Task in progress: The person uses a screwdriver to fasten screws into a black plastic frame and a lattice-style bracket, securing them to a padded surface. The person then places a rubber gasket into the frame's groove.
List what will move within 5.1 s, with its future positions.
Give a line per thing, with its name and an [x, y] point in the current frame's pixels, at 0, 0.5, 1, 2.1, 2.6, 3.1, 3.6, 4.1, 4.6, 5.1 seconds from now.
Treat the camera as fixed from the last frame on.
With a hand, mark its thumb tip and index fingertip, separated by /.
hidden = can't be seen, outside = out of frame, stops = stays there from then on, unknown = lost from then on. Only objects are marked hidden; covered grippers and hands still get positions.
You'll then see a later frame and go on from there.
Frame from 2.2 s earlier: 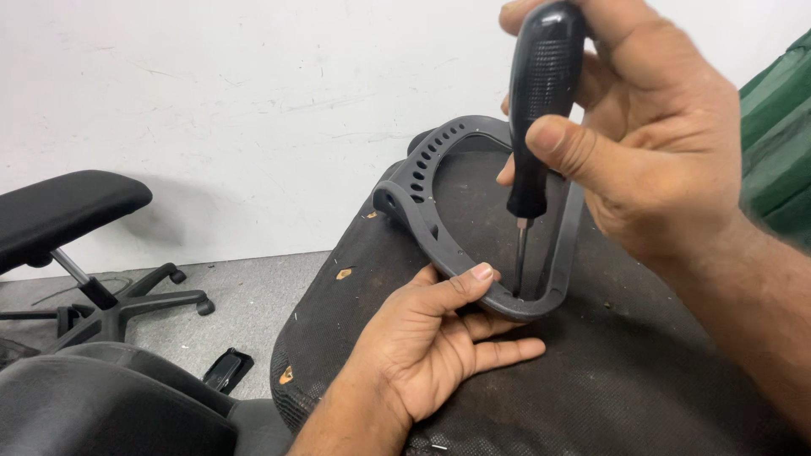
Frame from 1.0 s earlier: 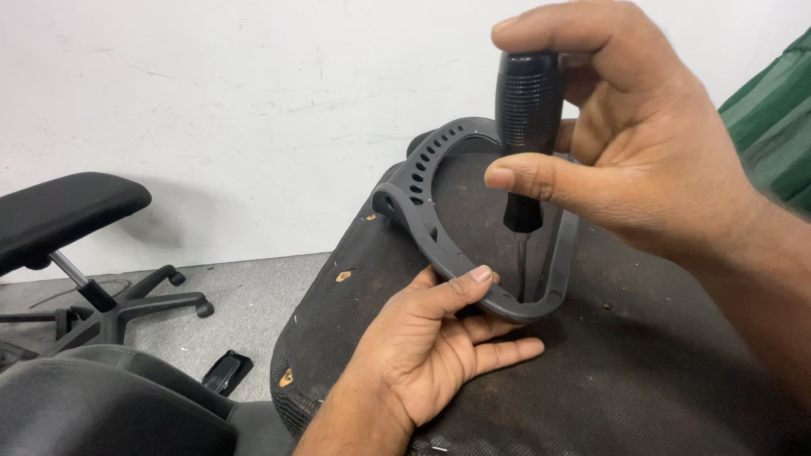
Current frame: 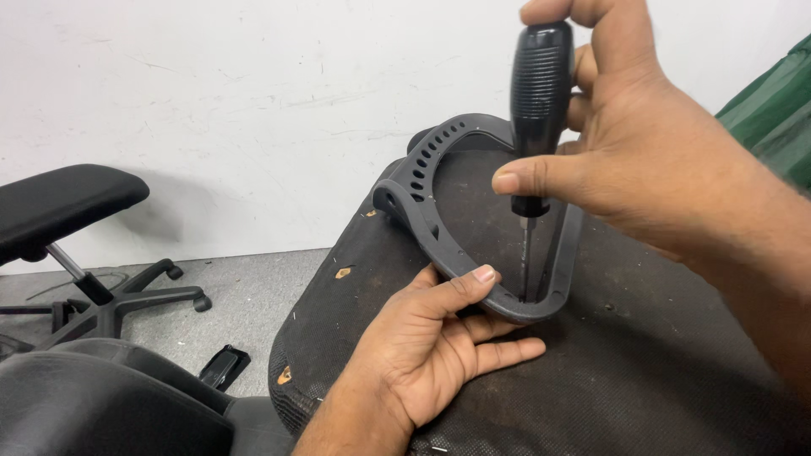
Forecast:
black-handled screwdriver: [536, 142] [543, 142] [542, 145] [540, 144] [553, 150] [533, 155] [544, 151] [552, 145] stops
right hand: [505, 173]/[533, 13] [512, 178]/[548, 6] [516, 187]/[554, 14] [524, 182]/[543, 19] [526, 191]/[565, 25] [523, 200]/[548, 48] [531, 194]/[572, 37] [532, 183]/[585, 32] [539, 178]/[573, 29] [548, 167]/[565, 26]

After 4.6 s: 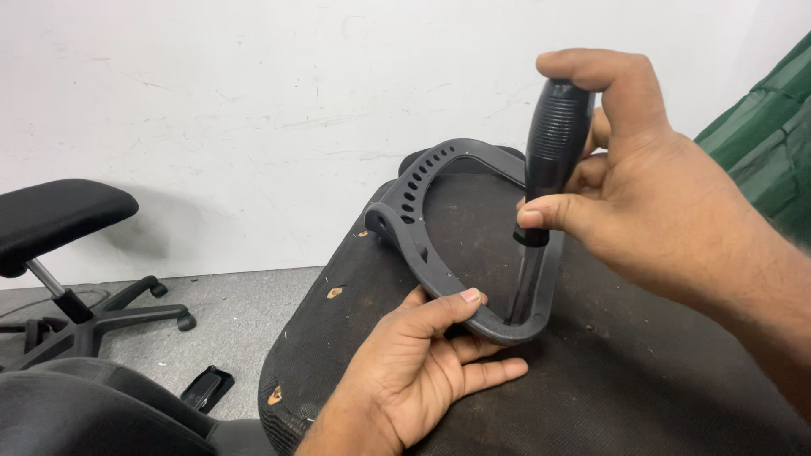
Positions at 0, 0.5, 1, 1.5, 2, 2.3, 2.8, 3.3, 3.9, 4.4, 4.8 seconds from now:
right hand: [533, 207]/[567, 72] [543, 196]/[559, 68] [533, 192]/[539, 58] [531, 190]/[524, 58] [535, 187]/[558, 44] [531, 211]/[570, 82] [517, 206]/[571, 72] [539, 162]/[568, 50] [539, 210]/[566, 73] [540, 216]/[551, 70] [531, 214]/[561, 71]

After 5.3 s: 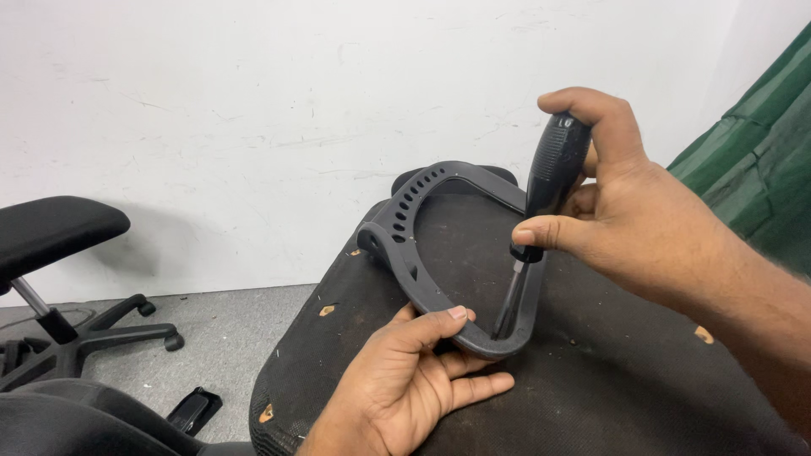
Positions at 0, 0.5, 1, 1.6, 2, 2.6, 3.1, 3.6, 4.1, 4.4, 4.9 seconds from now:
black-handled screwdriver: [544, 203] [533, 196] [522, 210] [732, 232] [676, 296] [807, 138] outside outside [717, 294] [741, 299] [763, 301]
black plastic armrest frame with lattice bracket: [407, 261] [412, 259] [411, 262] [425, 255] [487, 256] [568, 258] [672, 243] [805, 225] [678, 282] [704, 287] [754, 322]
left hand: [457, 309]/[464, 304] [460, 310]/[467, 306] [460, 313]/[464, 310] [525, 316]/[516, 326] [578, 310]/[593, 311] [515, 310]/[507, 300] [356, 301]/[362, 334] [315, 339]/[292, 341] [426, 314]/[408, 284] [615, 277]/[597, 247] [731, 300]/[739, 275]
right hand: [527, 229]/[566, 108] [519, 225]/[545, 116] [500, 241]/[527, 122] [666, 160]/[669, 162] [634, 190]/[619, 207] [730, 208]/[788, 130] unknown

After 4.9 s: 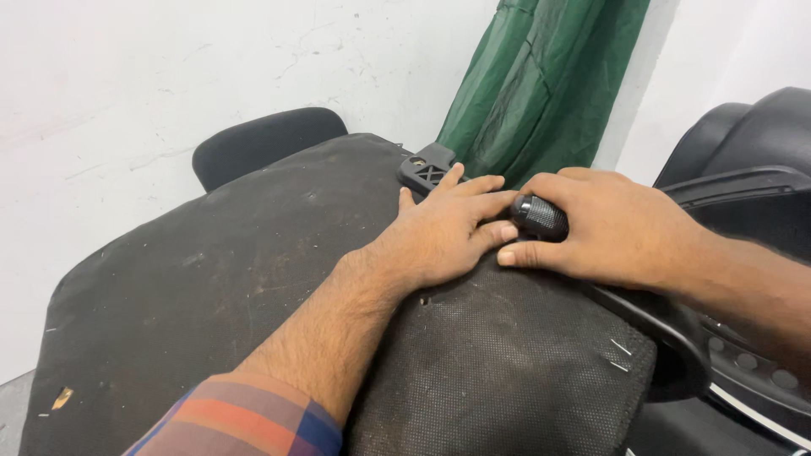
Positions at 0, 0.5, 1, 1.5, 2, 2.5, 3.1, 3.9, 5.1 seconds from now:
black-handled screwdriver: [540, 217] [717, 218] [709, 262] [725, 145] [708, 130] [648, 101] [532, 112] [458, 130] [458, 120]
black plastic armrest frame with lattice bracket: [539, 241] [576, 260] [573, 258] [568, 255] [554, 277] [575, 274] [570, 271] [554, 258] [541, 245]
metal bolt: hidden [803, 336] [803, 336] [803, 336] [803, 336] [803, 336] [722, 300] [629, 259] [617, 283]
left hand: [515, 230]/[517, 197] [611, 320]/[594, 238] [610, 321]/[598, 245] [693, 174]/[635, 145] [708, 217]/[667, 205] [658, 158]/[655, 142] [588, 123]/[575, 103] [498, 116]/[501, 96] [502, 118]/[507, 98]
right hand: [508, 257]/[535, 215] [669, 271]/[686, 245] [674, 328]/[685, 281] [654, 126]/[679, 97] [764, 62]/[715, 75] [808, 287]/outside [769, 360]/[754, 326] [662, 244]/[648, 244] [603, 306]/[592, 259]

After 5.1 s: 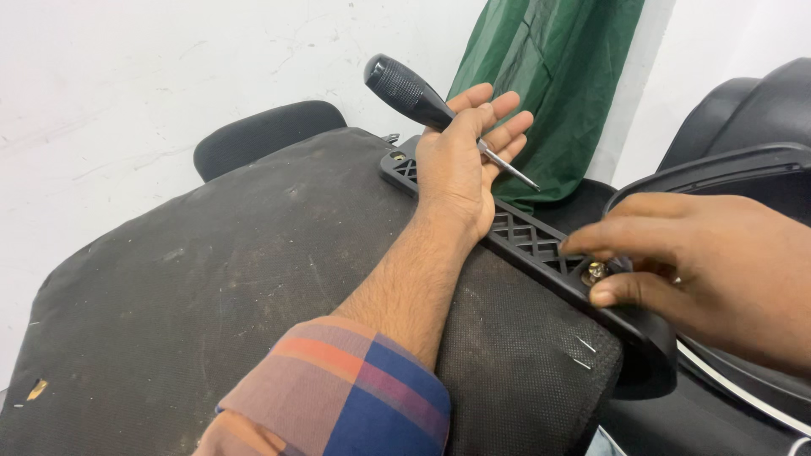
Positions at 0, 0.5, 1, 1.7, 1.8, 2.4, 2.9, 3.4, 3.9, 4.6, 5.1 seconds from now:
black-handled screwdriver: [437, 114] [444, 110] [447, 108] [449, 112] [449, 115] [445, 115] [393, 126] [325, 169] [327, 185] [312, 176] [309, 167]
metal bolt: [596, 270] [600, 267] [605, 263] [613, 282] stops
metal bolt: hidden hidden hidden hidden hidden hidden hidden [505, 174] [501, 187] [504, 215] [486, 220]
left hand: [479, 110]/[486, 90] [490, 109]/[492, 90] [497, 110]/[498, 92] [498, 115]/[499, 97] [495, 114]/[497, 96] [490, 111]/[494, 92] [418, 100]/[414, 76] [333, 142]/[323, 126] [339, 156]/[323, 138] [334, 147]/[317, 127] [333, 140]/[319, 120]
right hand: [586, 294]/[575, 248] [580, 279]/[597, 260] [598, 296]/[615, 261] [677, 214]/[704, 217] [726, 222]/[743, 223] [701, 294]/[700, 279] [710, 281]/[717, 277] [508, 164]/[501, 126] [492, 185]/[500, 185] [503, 217]/[506, 213] [647, 154]/[650, 157]

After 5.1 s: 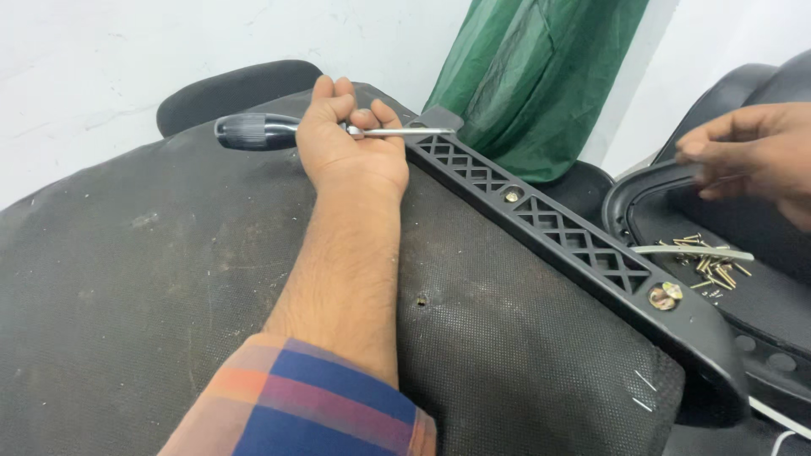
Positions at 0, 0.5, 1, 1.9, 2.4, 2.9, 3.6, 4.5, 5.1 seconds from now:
black-handled screwdriver: [317, 132] [398, 91] [361, 152] [353, 169] [341, 169] [346, 171] [334, 91] [356, 137] [377, 141]
black plastic armrest frame with lattice bracket: [551, 228] [551, 228] [565, 253] [534, 248] [530, 247] [532, 248] [538, 227] stops
left hand: [347, 102]/[329, 79] [386, 51]/[436, 80] [275, 175]/[284, 193] [86, 306]/[126, 315] [73, 300]/[123, 314] [55, 280]/[121, 300] [121, 266]/[59, 241] [345, 93]/[365, 120] [368, 94]/[387, 119]
right hand: [681, 144]/[681, 147] [433, 125]/[429, 132] [410, 176]/[390, 142] [403, 190]/[386, 158] [391, 191]/[376, 159] [395, 191]/[379, 160] [381, 125]/[373, 96] [640, 218]/[645, 215] [640, 248]/[638, 239]

